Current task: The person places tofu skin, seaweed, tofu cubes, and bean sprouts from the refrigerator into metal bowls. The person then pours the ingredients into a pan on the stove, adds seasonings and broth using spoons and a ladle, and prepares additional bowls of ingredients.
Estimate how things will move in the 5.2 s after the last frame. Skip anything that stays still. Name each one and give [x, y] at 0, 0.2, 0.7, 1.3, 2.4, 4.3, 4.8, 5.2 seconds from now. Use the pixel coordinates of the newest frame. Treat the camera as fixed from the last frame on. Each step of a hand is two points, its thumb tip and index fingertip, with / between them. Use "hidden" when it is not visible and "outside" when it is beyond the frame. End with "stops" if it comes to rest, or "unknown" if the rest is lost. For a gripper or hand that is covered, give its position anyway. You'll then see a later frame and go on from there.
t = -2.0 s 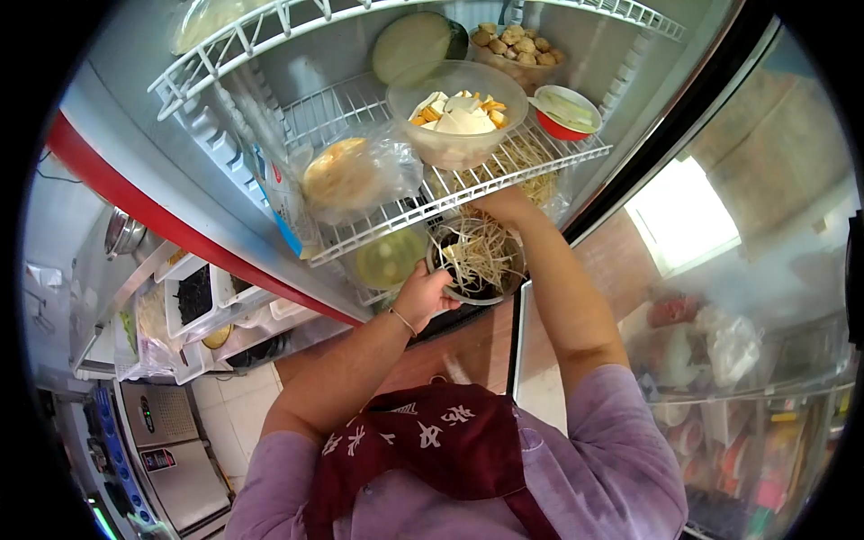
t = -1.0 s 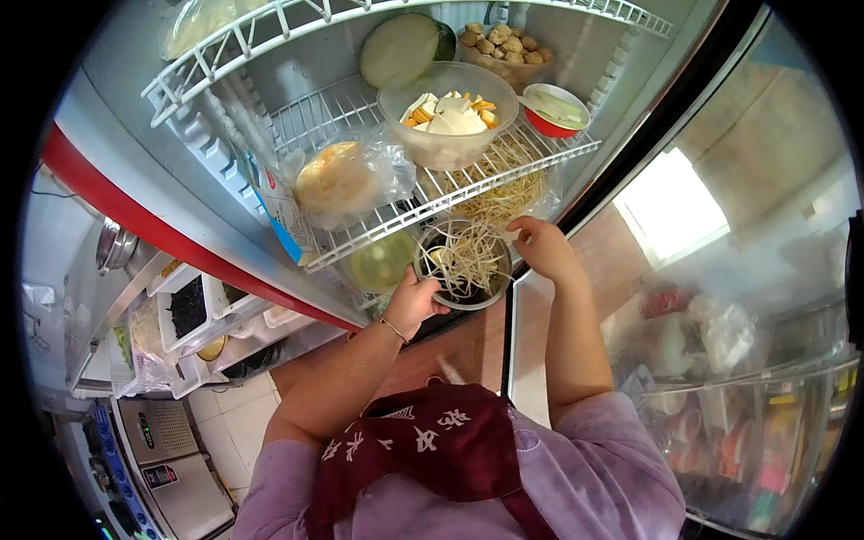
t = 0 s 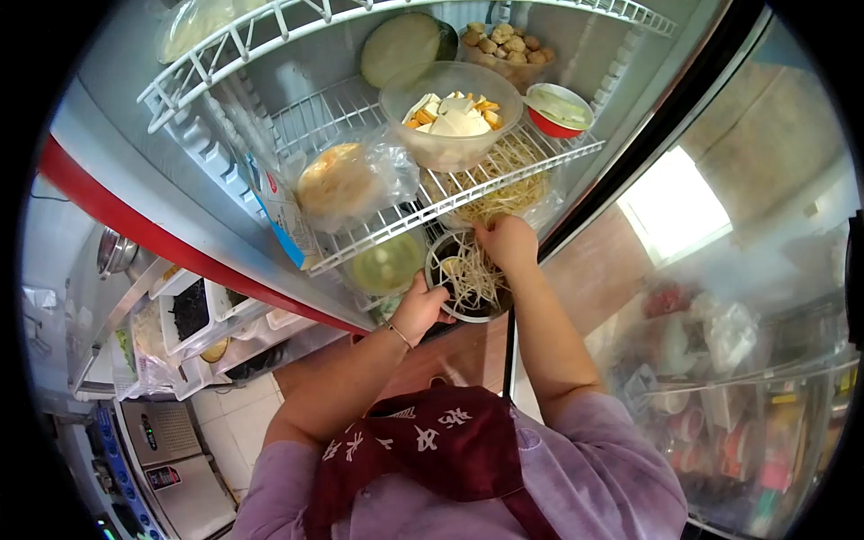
round metal bowl: [470, 277] [468, 273] [464, 275] [463, 281] [460, 298] [249, 457] [226, 474] [228, 473]
bunch of bean sprouts: [471, 271] [467, 270] [459, 272] [465, 277] [458, 300] [249, 454] [227, 471] [228, 470]
glass refrigerator door: [715, 283] [715, 283] [715, 283] [715, 283] [715, 283] [715, 283] [703, 285] [641, 299]
left hand: [445, 289]/[444, 269] [442, 288]/[443, 270] [439, 290]/[436, 268] [431, 300]/[437, 279] [427, 319]/[429, 283] [232, 474]/[233, 458] [216, 493]/[214, 474] [219, 492]/[219, 477]
right hand: [478, 227]/[493, 232] [478, 235]/[486, 234] [479, 256]/[471, 241] [513, 239]/[499, 222] [485, 271]/[473, 262] [557, 482]/[571, 469] [536, 463]/[550, 452] [462, 457]/[471, 445]

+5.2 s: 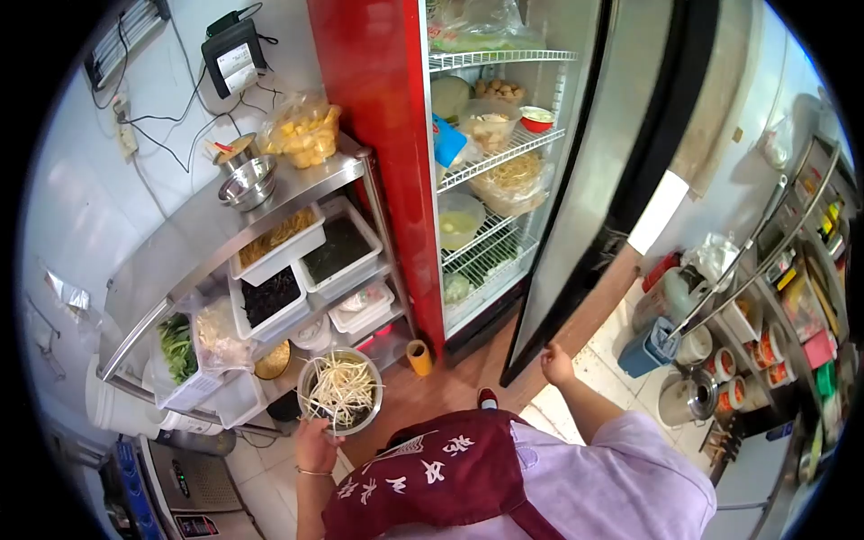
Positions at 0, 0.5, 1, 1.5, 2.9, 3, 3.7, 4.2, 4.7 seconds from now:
round metal bowl: [339, 391] [339, 396] [326, 402] [314, 405] outside outside hidden hidden hidden
bunch of bean sprouts: [340, 387] [337, 394] [325, 401] [323, 402] outside outside hidden hidden hidden
glass refrigerator door: [614, 196] [516, 174] [516, 174] [516, 174] hidden hidden hidden hidden hidden
left hand: [323, 422]/[324, 405] [323, 427]/[321, 409] [312, 432]/[311, 418] [307, 436]/[307, 423] outside outside unknown
right hand: [545, 356]/[548, 346] [414, 423]/[409, 422] [377, 486]/[362, 488] [378, 482]/[366, 481] [185, 525]/[190, 529] outside unknown

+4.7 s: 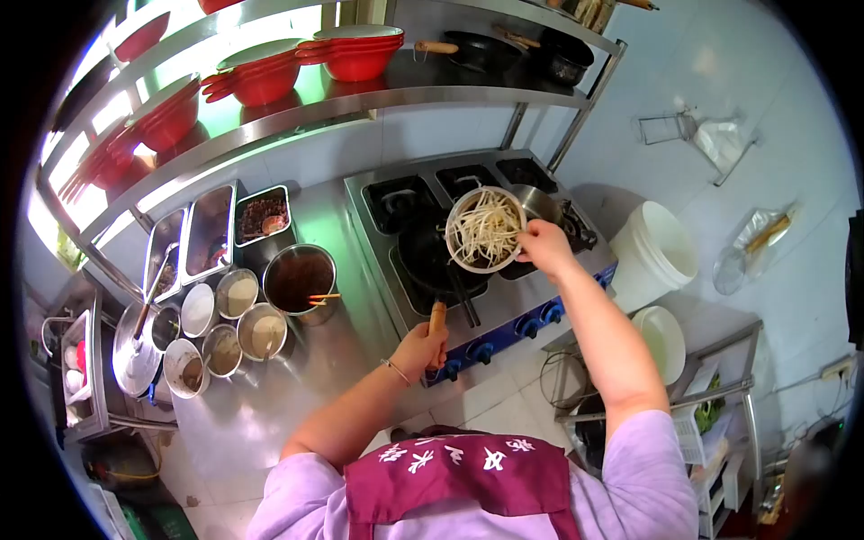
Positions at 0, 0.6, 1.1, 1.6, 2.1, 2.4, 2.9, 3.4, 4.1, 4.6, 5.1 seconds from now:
round metal bowl: [486, 229] [464, 209] [514, 230] [592, 291] [663, 340] [683, 353] [702, 368] [706, 395] [731, 386] [793, 431] [773, 455]
bunch of bean sprouts: [486, 228] [445, 252] stops
left hand: [448, 329]/[445, 336] [439, 333]/[441, 333] [422, 335]/[427, 329] [544, 336]/[557, 327] [660, 362]/[658, 360] [675, 372]/[671, 368] [685, 382]/[685, 380] [617, 269]/[614, 265] [448, 236]/[449, 233] [445, 216]/[437, 214] [463, 211]/[455, 210]
right hand: [518, 234]/[516, 240] [492, 246]/[494, 237] [542, 261]/[541, 274] [618, 337]/[614, 349] [682, 380]/[678, 387] [694, 389]/[690, 396] [706, 399]/[702, 405] [717, 424]/[716, 420] [738, 420]/[737, 420] [789, 448]/[787, 449] [773, 465]/[769, 465]

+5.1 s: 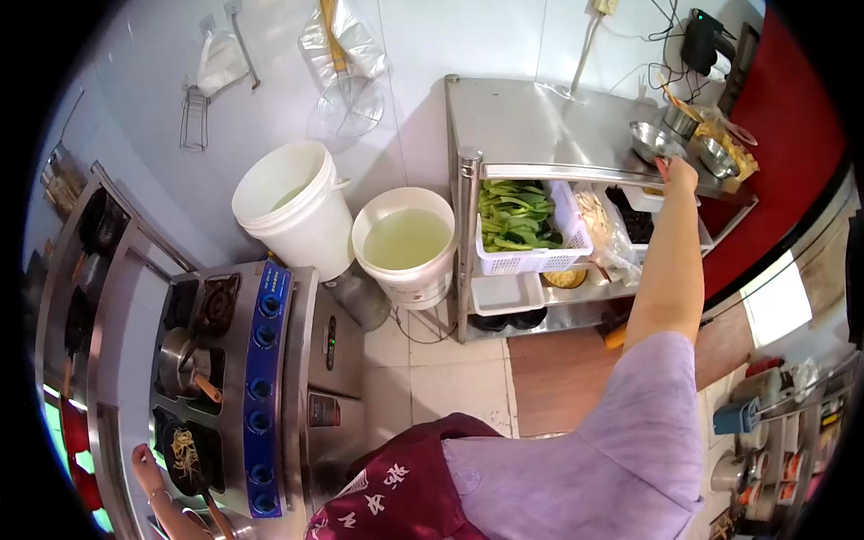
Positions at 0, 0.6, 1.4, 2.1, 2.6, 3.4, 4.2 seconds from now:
handful of leafy greens: hidden hidden hidden hidden [528, 216] [441, 267] [173, 474]
left hand: [144, 447]/[146, 448] [147, 450]/[148, 448] [167, 457]/[168, 457] [171, 468]/[172, 469] [176, 468]/[179, 470] [180, 502]/[179, 495] outside
right hand: [672, 154]/[667, 157] [519, 224]/[523, 211] [528, 218]/[529, 203] [524, 241]/[534, 229] [530, 214]/[531, 207] [455, 290]/[447, 279] [174, 474]/[165, 453]

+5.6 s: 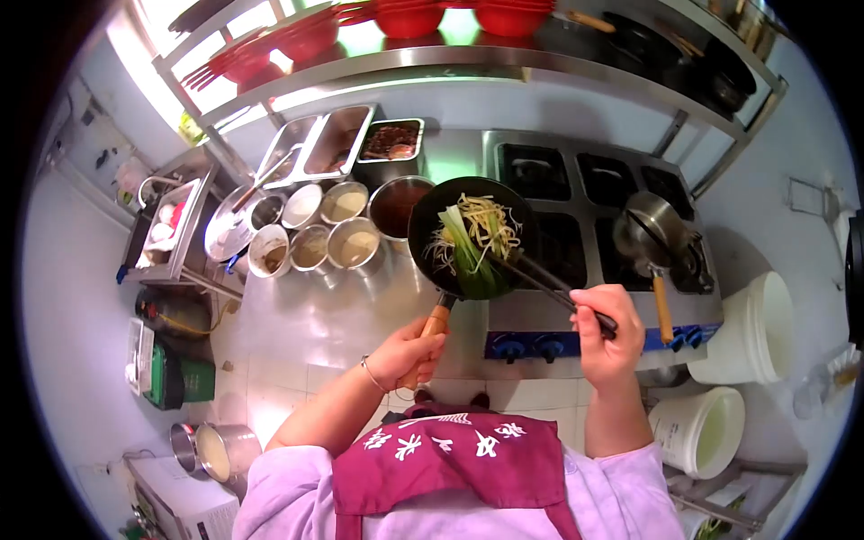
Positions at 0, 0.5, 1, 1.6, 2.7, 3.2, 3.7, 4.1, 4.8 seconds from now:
bunch of bean sprouts: [482, 227] [366, 228] [317, 186] [278, 184] [300, 170] [303, 168] [307, 164] [318, 156] [350, 140]
black pan with wooden handle: [473, 239] [359, 237] [310, 192] [272, 193] [295, 179] [298, 178] [301, 174] [313, 162] [345, 144]
handful of leafy greens: [470, 256] [319, 255] [268, 206] [259, 195] [288, 178] [290, 176] [293, 171] [301, 159] [327, 141]
pair of long dark chopsticks: [551, 285] [329, 250] [237, 273] [239, 274] [259, 256] [260, 253] [261, 248] [270, 230] [297, 205]
small ladle with yellow handle: hidden hidden hidden hidden [381, 131] [379, 136] [408, 142] [403, 140] [348, 112]
left hand: [443, 335]/[450, 329] [295, 331]/[307, 325] [245, 261]/[264, 269] [239, 250]/[252, 250] [264, 226]/[277, 228] [265, 222]/[278, 225] [267, 218]/[280, 221] [277, 203]/[288, 205] [301, 184]/[313, 186]
right hand: [578, 306]/[580, 295] [354, 255]/[353, 245] [264, 280]/[261, 275] [364, 140]/[370, 145] [381, 147]/[385, 146] [385, 132]/[392, 136] [428, 117]/[421, 130] [430, 115]/[424, 128] [358, 139]/[350, 125]

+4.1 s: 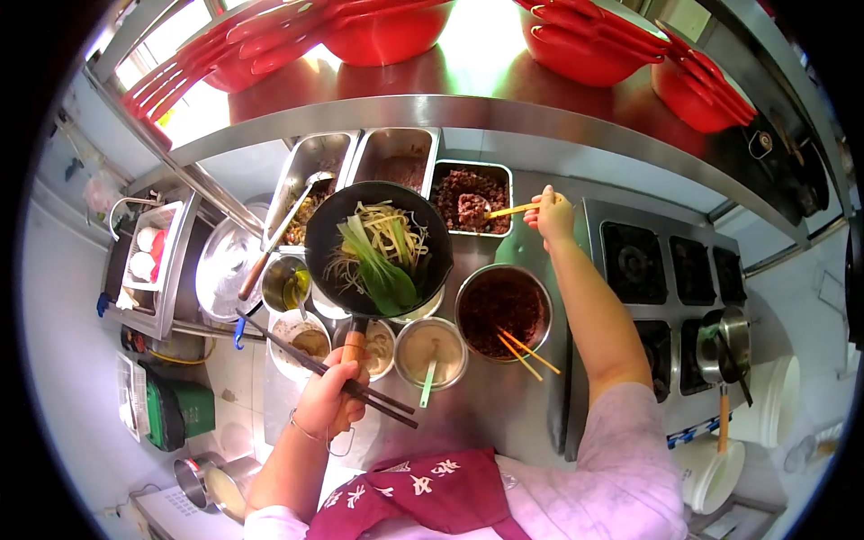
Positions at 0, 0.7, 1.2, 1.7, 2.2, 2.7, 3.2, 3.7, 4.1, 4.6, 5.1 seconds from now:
bunch of bean sprouts: [385, 238] [435, 216] [395, 253] [302, 302] [274, 339] [287, 346] [300, 348] [310, 361] [302, 351] [308, 348] [307, 355]
black pan with wooden handle: [378, 248] [428, 224] [389, 268] [297, 321] [271, 356] [283, 362] [295, 362] [305, 375] [298, 366] [303, 363] [303, 371]
handful of leafy greens: [377, 269] [429, 249] [393, 294] [305, 347] [278, 381] [290, 386] [302, 388] [312, 401] stops
pair of long dark chopsticks: [328, 371] [371, 341] [338, 388] [275, 442] [247, 452] [252, 449] [263, 450] [270, 458] stops
small ladle with yellow handle: [502, 212] [476, 203] [501, 204] [488, 236] stops
small pale plastic spoon: [428, 381] [428, 381] [428, 381] [428, 381] [434, 382] [454, 371] [452, 362] [427, 388] [432, 378] [459, 371] [369, 374]
left hand: [353, 363]/[365, 354] [394, 332]/[411, 330] [356, 376]/[377, 372] [284, 432]/[307, 419] [257, 446]/[277, 437] [264, 447]/[284, 440] [277, 448]/[295, 441] [282, 455]/[301, 452] stops
right hand: [548, 186]/[535, 201] [506, 274]/[501, 254] [549, 197]/[534, 199] [449, 407]/[435, 390] [437, 397]/[438, 390] [491, 383]/[480, 379] [510, 398]/[495, 390] [456, 437]/[444, 426] [451, 390]/[442, 385] [502, 390]/[489, 385] [427, 421]/[410, 406]

